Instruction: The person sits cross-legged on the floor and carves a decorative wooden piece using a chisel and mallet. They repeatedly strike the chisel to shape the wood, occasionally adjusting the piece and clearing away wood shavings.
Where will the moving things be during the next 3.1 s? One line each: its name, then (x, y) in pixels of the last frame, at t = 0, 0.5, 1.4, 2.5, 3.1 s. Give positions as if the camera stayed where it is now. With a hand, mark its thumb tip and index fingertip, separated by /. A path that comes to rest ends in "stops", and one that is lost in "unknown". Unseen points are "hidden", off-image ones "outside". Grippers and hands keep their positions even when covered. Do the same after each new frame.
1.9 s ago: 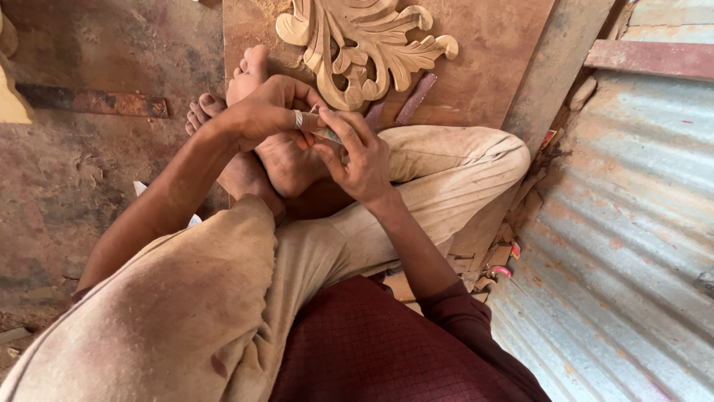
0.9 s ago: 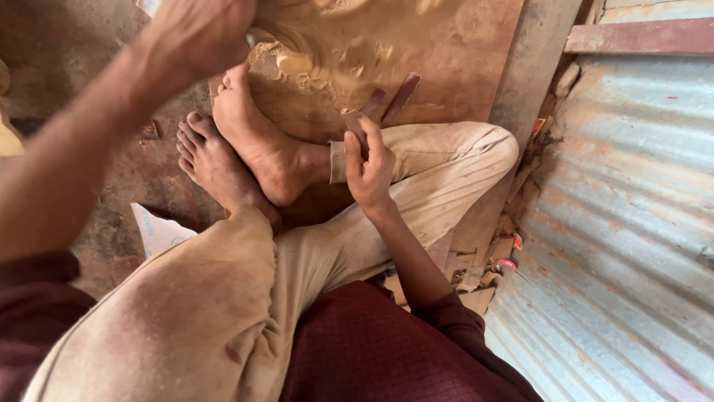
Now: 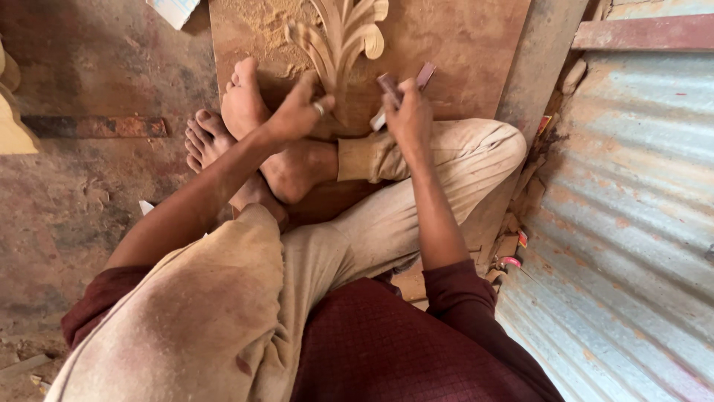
carved wooden leaf ornament: (337, 39) (317, 39) stops
small folded sandpaper piece: (389, 88) (360, 104) (340, 81) (358, 104) (343, 96)
folded maroon sandpaper strip with pale edge: (385, 113) (420, 76) stops
left hand: (333, 97)/(329, 82) (179, 50)/(195, 31) (292, 61)/(303, 42) (103, 138)/(99, 108) (128, 65)/(140, 38)
right hand: (383, 88)/(399, 86) (355, 98)/(357, 84) (339, 89)/(340, 71) (357, 117)/(377, 85) (326, 107)/(342, 79)

